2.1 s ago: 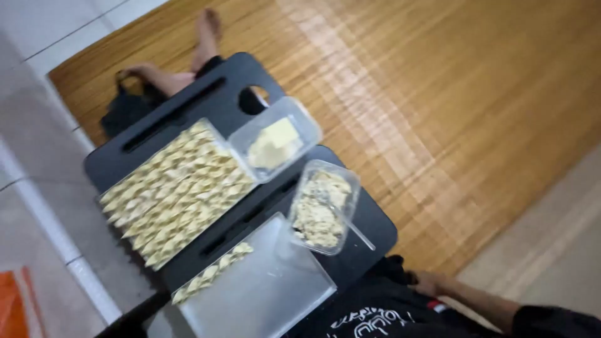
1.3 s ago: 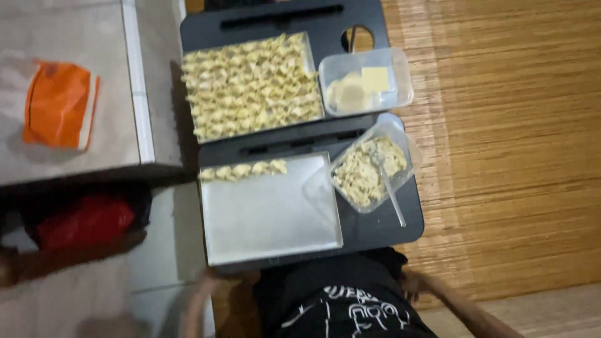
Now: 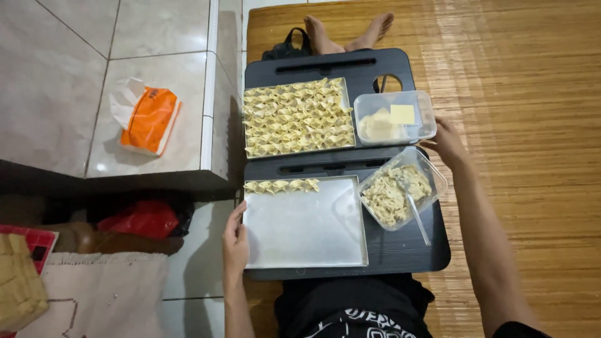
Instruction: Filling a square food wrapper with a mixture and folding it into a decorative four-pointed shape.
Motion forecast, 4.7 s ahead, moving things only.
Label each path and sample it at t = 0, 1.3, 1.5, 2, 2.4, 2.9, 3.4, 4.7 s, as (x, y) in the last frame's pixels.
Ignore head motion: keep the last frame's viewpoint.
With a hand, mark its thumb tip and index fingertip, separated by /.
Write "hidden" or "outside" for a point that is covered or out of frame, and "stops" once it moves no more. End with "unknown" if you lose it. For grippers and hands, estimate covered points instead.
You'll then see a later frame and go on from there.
square yellow wonton wrapper: (402, 115) (402, 115) (402, 115) (402, 115) (402, 115) (396, 122) (401, 124) (350, 212)
left hand: (242, 227)/(247, 206) (241, 217)/(247, 206) (244, 217)/(249, 202) (242, 226)/(249, 206) (244, 222)/(246, 206) (248, 218)/(250, 208) (270, 215)/(272, 205) (351, 217)/(350, 197)
right hand: (430, 122)/(428, 117) (418, 143)/(422, 134) (417, 142)/(421, 136) (447, 130)/(449, 125) (404, 132)/(402, 117) (400, 132)/(400, 119) (407, 129)/(408, 129) (421, 231)/(414, 206)

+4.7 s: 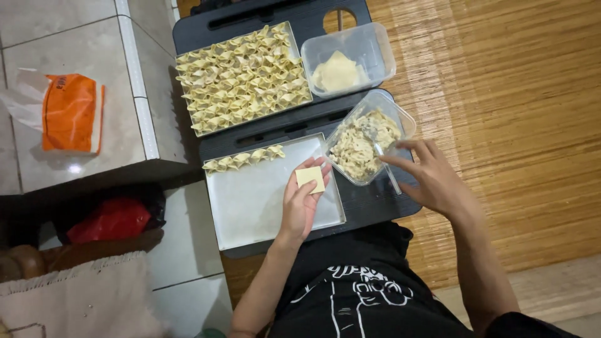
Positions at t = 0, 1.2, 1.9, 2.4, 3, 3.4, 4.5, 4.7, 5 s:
square yellow wonton wrapper: (310, 179) (318, 178) (320, 184) (322, 184) (316, 170) (325, 158) (337, 146) (335, 146) (331, 144)
metal fork: (385, 162) (412, 127) (413, 119) (413, 121) (425, 119) (391, 143) (391, 135) (392, 134) (394, 128)
left hand: (315, 182)/(312, 159) (326, 181)/(320, 156) (329, 187)/(322, 161) (332, 187)/(325, 161) (306, 168)/(315, 143) (308, 155)/(320, 125) (322, 154)/(334, 144) (319, 155)/(331, 145) (314, 153)/(326, 143)
right hand: (392, 182)/(381, 157) (407, 125)/(396, 125) (417, 111)/(411, 118) (419, 110)/(409, 122) (449, 110)/(429, 114) (421, 132)/(402, 134) (421, 123)/(408, 127) (423, 122)/(410, 126) (426, 119)/(412, 120)

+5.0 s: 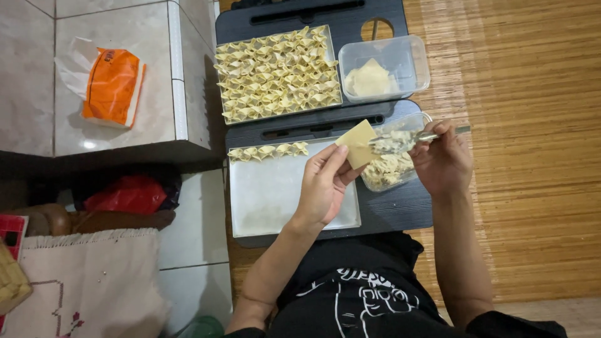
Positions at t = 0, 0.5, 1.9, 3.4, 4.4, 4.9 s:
square yellow wonton wrapper: (359, 144) (361, 147) (337, 133) (333, 131) (339, 137) (334, 134)
metal fork: (421, 137) (408, 138) (404, 141) (409, 134) (398, 137) (431, 129)
left hand: (342, 150)/(354, 142) (342, 151)/(355, 143) (323, 143)/(327, 122) (316, 141)/(314, 132) (322, 143)/(324, 129) (316, 142)/(317, 125)
right hand: (456, 131)/(441, 130) (439, 129)/(425, 131) (440, 137)/(425, 133) (444, 131)/(428, 128) (430, 130)/(415, 129) (463, 126)/(449, 122)

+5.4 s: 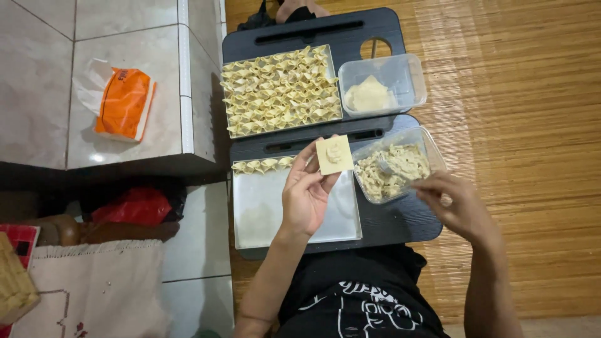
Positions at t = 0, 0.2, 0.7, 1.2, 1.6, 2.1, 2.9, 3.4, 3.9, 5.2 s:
square yellow wonton wrapper: (334, 155) (335, 160) (348, 175) (348, 170) (348, 170) (342, 171) (342, 168) (344, 170) (344, 164) (345, 157)
metal fork: (409, 180) (414, 189) (414, 216) stops
left hand: (320, 176)/(320, 140) (322, 182)/(321, 142) (333, 191)/(331, 154) (335, 188)/(327, 147) (352, 191)/(331, 146) (346, 179)/(329, 150) (350, 177)/(329, 147) (349, 176)/(328, 148) (353, 167)/(340, 155) (332, 166)/(321, 144)
right hand: (418, 196)/(410, 187) (415, 224)/(403, 188) (403, 194)/(407, 163) (359, 185)/(365, 171) (357, 177)/(364, 170) (352, 174)/(362, 170) (351, 170)/(360, 167) (352, 169)/(360, 166) (354, 161)/(355, 153) (352, 157)/(354, 151)

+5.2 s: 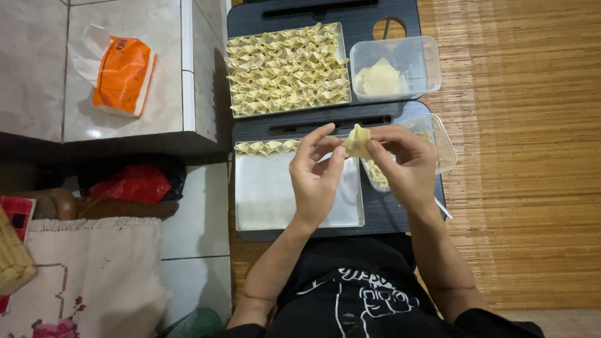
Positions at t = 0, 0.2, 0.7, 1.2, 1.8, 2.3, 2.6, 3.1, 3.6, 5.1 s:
square yellow wonton wrapper: (357, 142) (357, 139) (355, 148) (353, 150) (348, 152) (350, 151) (351, 150) (355, 155) stops
left hand: (343, 150)/(333, 127) (339, 147)/(333, 126) (370, 170)/(340, 119) (361, 161)/(339, 125) (358, 160)/(337, 127) (358, 157)/(336, 124) (356, 157)/(335, 125) (356, 161)/(335, 131) stops
right hand: (364, 142)/(367, 137) (372, 140)/(374, 133) (373, 144)/(376, 140) (364, 165)/(378, 144) (361, 153)/(370, 149) (362, 151)/(371, 149) (362, 152)/(371, 150) (364, 161)/(368, 150) (365, 159)/(370, 149) (362, 162)/(365, 152)

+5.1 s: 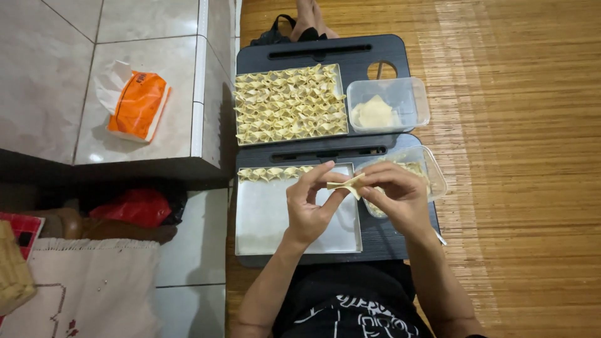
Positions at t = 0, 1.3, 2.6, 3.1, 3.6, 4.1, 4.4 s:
square yellow wonton wrapper: (349, 185) (353, 181) (358, 175) (364, 164) (347, 159) stops
left hand: (351, 191)/(334, 162) (352, 181)/(334, 161) (361, 185)/(341, 161) (363, 184)/(355, 170) (351, 176)/(348, 170) (351, 178)/(333, 157) (329, 174)/(330, 148)
right hand: (358, 191)/(360, 181) (351, 186)/(357, 175) (361, 176)/(364, 172) (364, 163)/(377, 157) (353, 171)/(355, 164) (363, 160)/(359, 159) (361, 160)/(359, 159)

